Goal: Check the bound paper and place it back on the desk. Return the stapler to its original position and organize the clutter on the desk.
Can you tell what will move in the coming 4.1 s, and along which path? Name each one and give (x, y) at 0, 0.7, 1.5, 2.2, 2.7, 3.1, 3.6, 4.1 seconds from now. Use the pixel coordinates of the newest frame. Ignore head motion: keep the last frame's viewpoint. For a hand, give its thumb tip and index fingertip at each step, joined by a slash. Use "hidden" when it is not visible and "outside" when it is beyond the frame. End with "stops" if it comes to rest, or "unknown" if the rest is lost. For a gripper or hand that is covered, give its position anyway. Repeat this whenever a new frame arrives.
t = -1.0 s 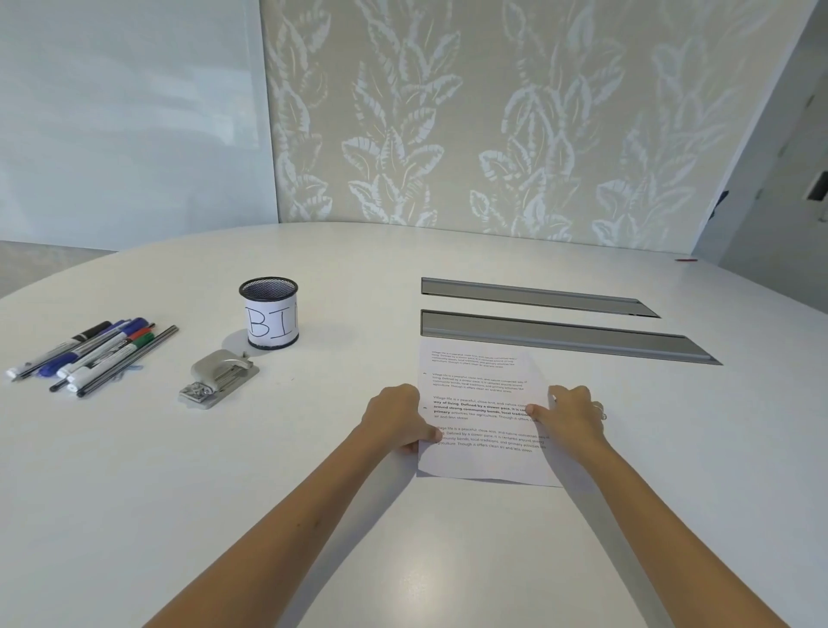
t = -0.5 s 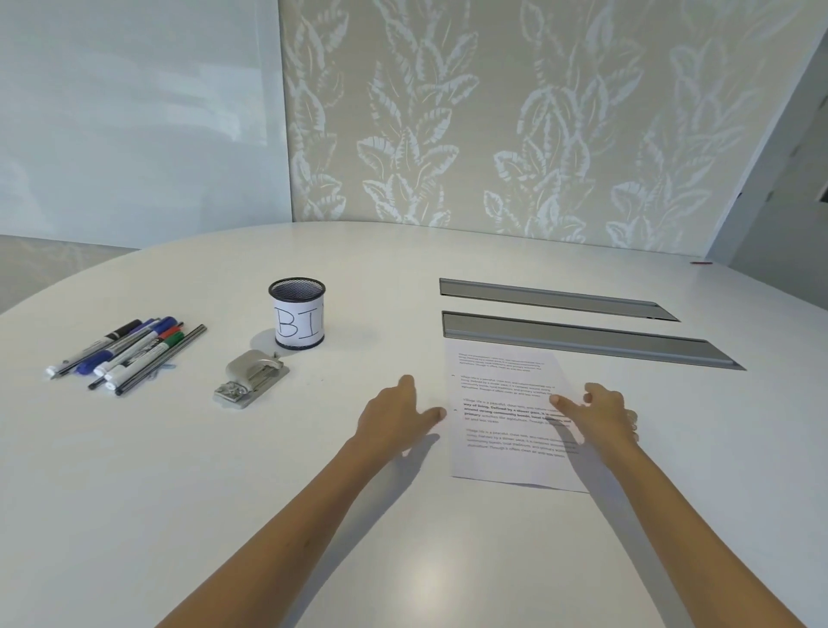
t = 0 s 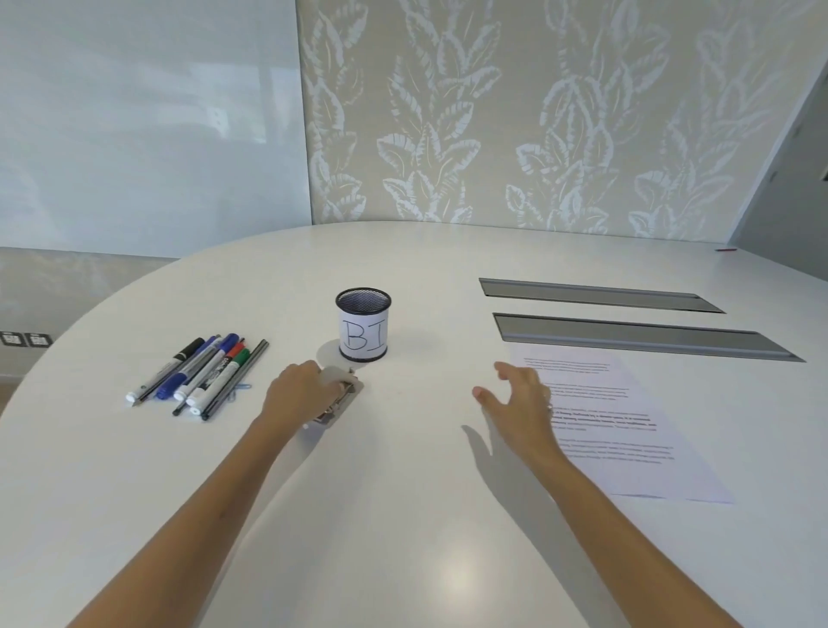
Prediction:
grey metal hole punch (stapler-like): (334, 394) (269, 326) (280, 349) (287, 390) stops
left hand: (333, 379)/(314, 384) (270, 345)/(308, 323) (276, 337)/(269, 351) (284, 368)/(269, 373) (329, 374)/(327, 350) (362, 409)/(364, 391) (363, 411)/(367, 383) (364, 411)/(368, 383)
right hand: (475, 390)/(490, 369) (439, 409)/(443, 396) (437, 408)/(438, 402) (435, 411)/(434, 401) (395, 400)/(380, 389) (425, 390)/(412, 382) (409, 391)/(396, 394) (426, 335)/(422, 332)

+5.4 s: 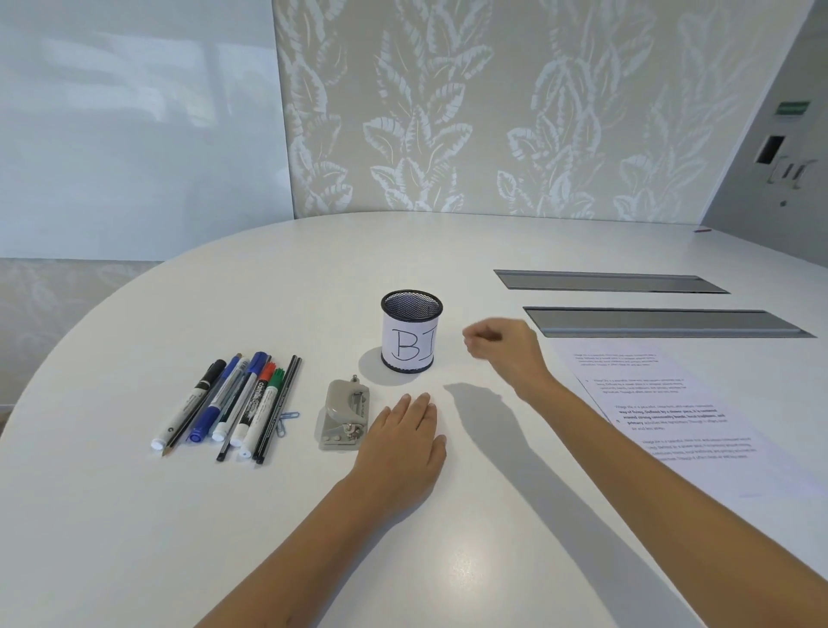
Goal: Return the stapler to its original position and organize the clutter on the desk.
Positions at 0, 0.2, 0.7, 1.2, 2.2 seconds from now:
right hand: (473, 348)/(463, 341) (488, 386)/(476, 382) (492, 402)/(469, 406) (481, 398)/(470, 405) (421, 290)/(413, 293)

